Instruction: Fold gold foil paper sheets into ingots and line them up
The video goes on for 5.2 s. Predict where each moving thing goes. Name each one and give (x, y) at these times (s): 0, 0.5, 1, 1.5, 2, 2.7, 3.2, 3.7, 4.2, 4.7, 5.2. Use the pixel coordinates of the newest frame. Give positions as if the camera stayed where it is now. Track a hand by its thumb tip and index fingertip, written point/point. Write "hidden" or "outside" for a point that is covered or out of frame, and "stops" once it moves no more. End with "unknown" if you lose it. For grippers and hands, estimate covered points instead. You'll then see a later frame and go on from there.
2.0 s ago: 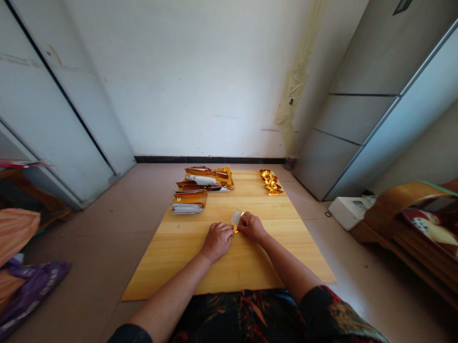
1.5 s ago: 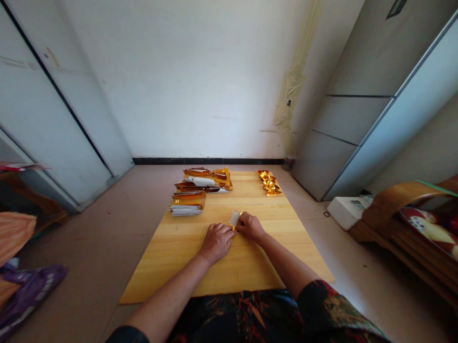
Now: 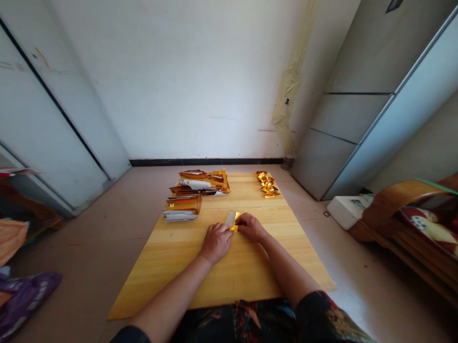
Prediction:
gold foil paper sheet: (233, 221) (234, 220) (234, 217) (235, 219) (234, 220) (233, 221) (232, 216) (233, 213) stops
left hand: (228, 237)/(235, 234) (232, 231)/(232, 234) (229, 227)/(231, 228) (229, 224)/(230, 226) (228, 225)/(227, 225) (227, 224)/(228, 224) (226, 220)/(227, 221) (228, 218)/(228, 217) (227, 217)/(228, 217) (224, 219)/(229, 216) (227, 222)/(231, 216)
right hand: (241, 227)/(236, 225) (244, 226)/(237, 224) (237, 225)/(235, 226) (241, 227)/(238, 224) (238, 226)/(238, 228) (237, 226)/(238, 229) (236, 222)/(237, 225) (238, 217)/(239, 221) (235, 218)/(237, 222) (239, 215)/(233, 212) (239, 217)/(239, 221)

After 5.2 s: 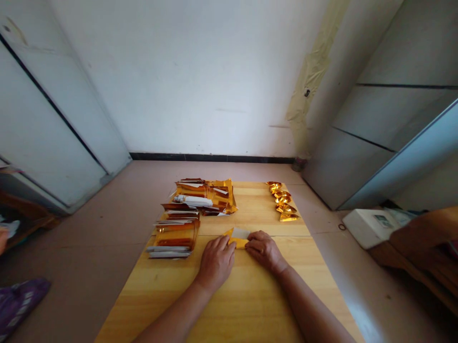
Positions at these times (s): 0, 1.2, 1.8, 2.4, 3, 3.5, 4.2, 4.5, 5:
right hand: (247, 247)/(247, 250) (245, 239)/(248, 240) (248, 243)/(246, 243) (246, 239)/(247, 241) (247, 237)/(247, 240) (247, 238)/(247, 240) (251, 237)/(249, 239) (247, 240)/(248, 239) (252, 237)/(249, 236)

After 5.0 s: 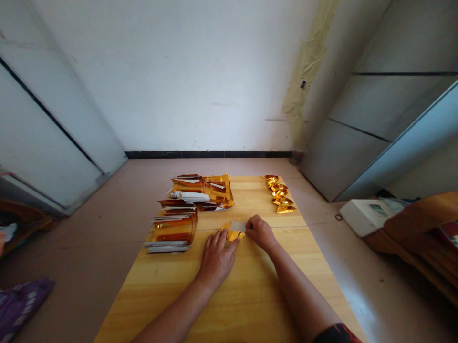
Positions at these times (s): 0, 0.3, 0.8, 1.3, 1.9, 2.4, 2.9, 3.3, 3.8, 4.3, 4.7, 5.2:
left hand: (229, 250)/(238, 239) (229, 242)/(236, 240) (227, 242)/(235, 240) (231, 237)/(234, 237) (230, 236)/(236, 237) (226, 242)/(234, 243) (229, 242)/(232, 243) (233, 247)/(232, 243) (232, 244)/(232, 242) (230, 240)/(232, 241) stops
right hand: (250, 230)/(247, 229) (242, 231)/(235, 228) (240, 236)/(236, 233) (240, 238)/(238, 236) (248, 242)/(246, 238) (247, 244)/(242, 237) (240, 246)/(236, 237) (237, 240)/(237, 237) (242, 237)/(235, 234) (239, 243)/(236, 241) (236, 239)/(235, 241) (234, 236)/(236, 239)

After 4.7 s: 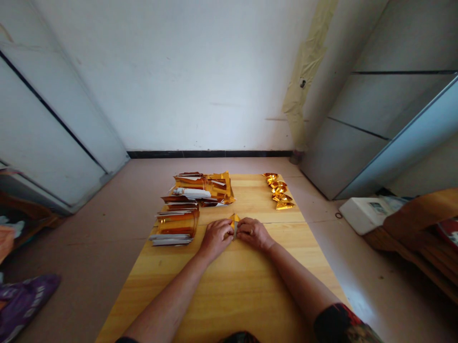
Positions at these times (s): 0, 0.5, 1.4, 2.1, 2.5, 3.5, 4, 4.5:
right hand: (236, 234)/(236, 236) (235, 231)/(237, 234) (235, 232)/(237, 233) (238, 228)/(238, 231) (240, 234)/(244, 229) (244, 229)/(242, 217) (241, 230)/(237, 225) (238, 230)/(237, 228)

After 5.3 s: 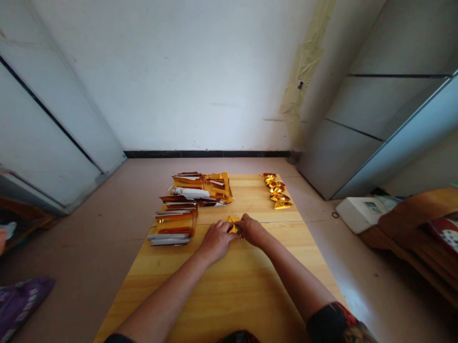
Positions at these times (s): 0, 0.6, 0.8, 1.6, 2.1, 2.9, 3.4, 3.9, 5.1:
left hand: (231, 238)/(241, 236) (227, 234)/(240, 236) (223, 232)/(238, 235) (222, 229)/(233, 226) (233, 240)/(244, 230) (235, 236)/(241, 233) (232, 238)/(236, 235) (234, 237)/(234, 237) (228, 232)/(234, 232)
right hand: (240, 232)/(236, 230) (237, 231)/(236, 228) (238, 230)/(236, 228) (238, 234)/(238, 227) (244, 232)/(237, 222) (245, 235)/(247, 237) (246, 238)/(246, 239) (242, 236)/(246, 238) (247, 233)/(245, 234)

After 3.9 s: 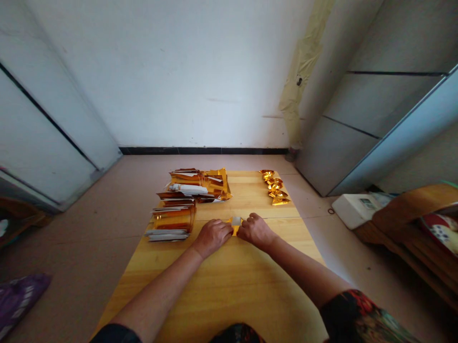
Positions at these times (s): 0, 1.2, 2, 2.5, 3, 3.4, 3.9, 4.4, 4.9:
left hand: (232, 233)/(232, 232) (227, 227)/(232, 227) (226, 227)/(229, 228) (230, 222)/(227, 226) (230, 221)/(225, 223) (231, 221)/(226, 222) (230, 221)/(225, 222) (231, 220)/(233, 220) (229, 222)/(234, 223)
right hand: (240, 231)/(244, 233) (245, 228)/(243, 229) (245, 226)/(244, 229) (245, 223)/(247, 227) (245, 221)/(248, 225) (246, 222)/(248, 224) (246, 222)/(249, 225) (246, 221)/(244, 219) (247, 222)/(243, 223)

